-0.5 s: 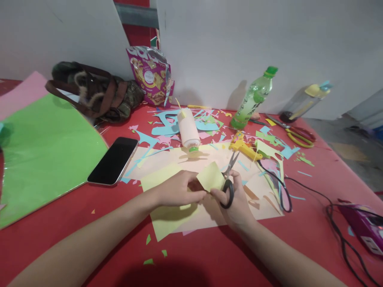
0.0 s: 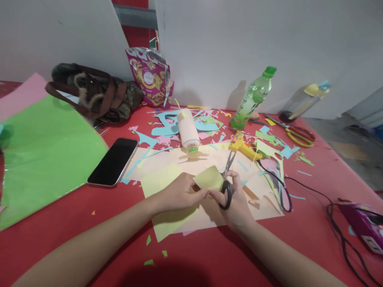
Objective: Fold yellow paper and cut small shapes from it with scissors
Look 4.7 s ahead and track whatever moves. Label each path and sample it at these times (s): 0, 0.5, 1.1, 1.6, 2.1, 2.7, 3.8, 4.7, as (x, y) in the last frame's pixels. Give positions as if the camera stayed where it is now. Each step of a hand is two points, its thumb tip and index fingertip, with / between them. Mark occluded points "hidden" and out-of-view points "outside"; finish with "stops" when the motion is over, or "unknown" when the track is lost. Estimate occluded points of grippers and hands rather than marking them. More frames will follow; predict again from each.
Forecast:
black-handled scissors: (225, 179) (208, 189) (207, 189) (207, 187) (208, 187) (208, 188) (205, 191) (202, 193)
small folded yellow paper: (209, 179) (190, 151) (192, 153) (200, 161) (201, 162) (201, 162) (199, 166) (197, 170)
left hand: (209, 191)/(206, 201) (193, 161)/(187, 176) (195, 163)/(188, 177) (202, 172)/(195, 188) (203, 174)/(199, 190) (204, 175)/(199, 187) (198, 180)/(195, 189) (193, 181)/(183, 193)
right hand: (210, 188)/(226, 178) (213, 197)/(213, 193) (211, 198)/(212, 194) (210, 196)/(212, 192) (212, 198)/(212, 192) (212, 198)/(213, 193) (212, 201)/(209, 197) (208, 205)/(208, 199)

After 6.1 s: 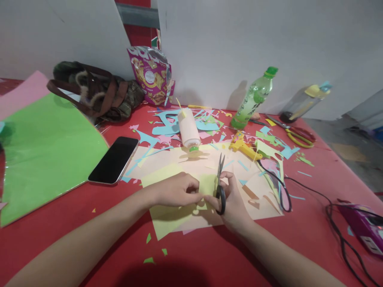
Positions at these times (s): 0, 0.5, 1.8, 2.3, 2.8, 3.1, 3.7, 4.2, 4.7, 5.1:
black-handled scissors: (219, 183) (228, 179) (207, 189) (208, 188) (209, 188) (209, 188) (208, 187) (208, 189) (206, 192) (205, 192)
small folded yellow paper: (208, 186) (216, 179) (201, 154) (207, 160) (212, 167) (212, 167) (211, 166) (213, 168) (212, 172) (210, 173)
left hand: (200, 197)/(188, 201) (208, 191)/(202, 198) (195, 163)/(193, 172) (198, 169)/(196, 179) (202, 174)/(198, 185) (202, 175)/(198, 186) (203, 175)/(198, 186) (200, 176)/(194, 186) (196, 179)/(189, 187) (194, 179)/(188, 187)
right hand: (205, 196)/(222, 181) (212, 187)/(229, 176) (206, 196)/(212, 194) (207, 195)/(213, 192) (209, 198)/(206, 191) (207, 198)/(206, 193) (209, 196)/(207, 192) (212, 199)/(206, 192) (209, 202)/(208, 193) (209, 203)/(212, 192)

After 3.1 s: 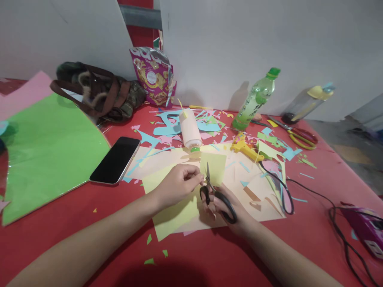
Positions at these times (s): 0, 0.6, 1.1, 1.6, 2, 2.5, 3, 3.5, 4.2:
black-handled scissors: (210, 189) (209, 188) (209, 190) (207, 193) (207, 193) (205, 194) (218, 188) (217, 185) (220, 184)
small folded yellow paper: (214, 168) (213, 168) (215, 170) (213, 173) (211, 174) (209, 170) (200, 173) (206, 204) (208, 201)
left hand: (204, 176)/(199, 187) (204, 176)/(200, 187) (202, 177)/(196, 187) (197, 180)/(190, 188) (196, 180)/(189, 189) (196, 176)/(190, 185) (189, 178)/(183, 184) (193, 204)/(188, 207) (203, 199)/(192, 203)
right hand: (209, 199)/(207, 195) (210, 198)/(209, 193) (213, 200)/(207, 194) (211, 204)/(209, 194) (211, 205)/(213, 194) (213, 206)/(210, 198) (207, 198)/(222, 185) (205, 202)/(220, 185) (208, 199)/(222, 180)

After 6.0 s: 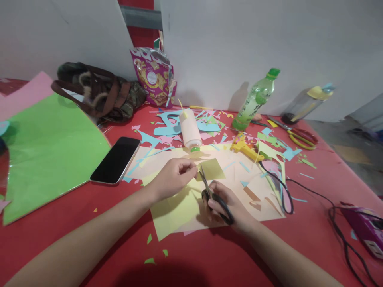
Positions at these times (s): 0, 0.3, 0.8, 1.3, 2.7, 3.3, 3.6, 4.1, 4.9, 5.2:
black-handled scissors: (208, 191) (208, 191) (208, 186) (208, 185) (206, 189) (204, 192) (203, 191) (217, 180) (210, 189) (209, 191)
small folded yellow paper: (212, 170) (214, 174) (217, 171) (216, 169) (213, 173) (208, 179) (206, 178) (200, 177) (190, 177) (190, 177)
tiny yellow paper cutout: hidden hidden hidden hidden hidden hidden hidden (199, 191) (202, 207) (201, 209)
left hand: (198, 170)/(194, 179) (199, 175)/(196, 185) (202, 174)/(198, 186) (201, 174)/(198, 185) (199, 175)/(194, 185) (192, 179)/(187, 188) (192, 178)/(188, 187) (197, 192)/(192, 200) (198, 207)/(189, 207) (197, 208)/(188, 208)
right hand: (208, 200)/(213, 198) (210, 200)/(212, 196) (217, 197)/(212, 194) (219, 197)/(213, 193) (216, 202)/(212, 194) (212, 204)/(211, 202) (210, 201)/(209, 203) (208, 194)/(218, 186) (201, 211)/(213, 192) (200, 212)/(213, 192)

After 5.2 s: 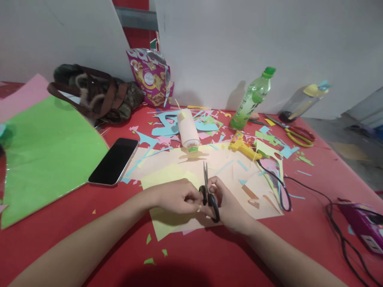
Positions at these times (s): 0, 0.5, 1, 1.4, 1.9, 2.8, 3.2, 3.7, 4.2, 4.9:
black-handled scissors: (207, 190) (217, 181) (216, 179) (207, 186) (206, 187) (206, 187) (206, 187) (205, 189) (202, 192) (213, 181)
tiny yellow paper cutout: (199, 208) (205, 192) (202, 187) (197, 169) (200, 174) (201, 177) (201, 177) (198, 176) (194, 176) (197, 182)
left hand: (195, 207)/(186, 208) (204, 193)/(198, 201) (202, 184)/(198, 192) (196, 168)/(192, 177) (199, 174)/(196, 182) (201, 174)/(199, 184) (200, 174)/(199, 184) (197, 175)/(193, 184) (192, 178)/(185, 185) (196, 183)/(190, 190)
right hand: (198, 211)/(211, 191) (206, 194)/(220, 182) (208, 193)/(220, 184) (213, 204)/(211, 193) (215, 206)/(211, 195) (211, 198)/(211, 196) (211, 200)/(211, 196) (211, 202)/(210, 198) (207, 204)/(209, 199) (206, 197)/(216, 187)

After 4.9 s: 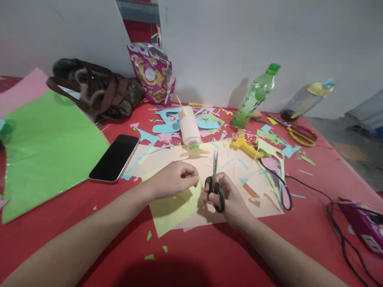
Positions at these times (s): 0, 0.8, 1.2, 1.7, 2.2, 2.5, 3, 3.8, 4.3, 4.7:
black-handled scissors: (214, 179) (220, 177) (216, 182) (211, 181) (207, 186) (207, 187) (207, 185) (205, 188) stops
tiny yellow paper cutout: (199, 180) (207, 190) (207, 192) (201, 174) (202, 173) (202, 173) (202, 174) (199, 173) (195, 175) (194, 177)
left hand: (197, 180)/(191, 188) (205, 191)/(198, 199) (203, 195)/(199, 203) (201, 173)/(198, 181) (199, 170)/(197, 179) (199, 173)/(197, 181) (199, 173)/(197, 181) (197, 174)/(192, 182) (193, 176)/(187, 183) (193, 177)/(186, 184)
right hand: (208, 195)/(218, 185) (209, 191)/(223, 180) (206, 194)/(220, 184) (212, 192)/(215, 186) (213, 202)/(211, 192) (214, 202)/(211, 193) (215, 203)/(212, 194) (212, 202)/(211, 197) (207, 203)/(210, 198) (204, 199)/(212, 196)

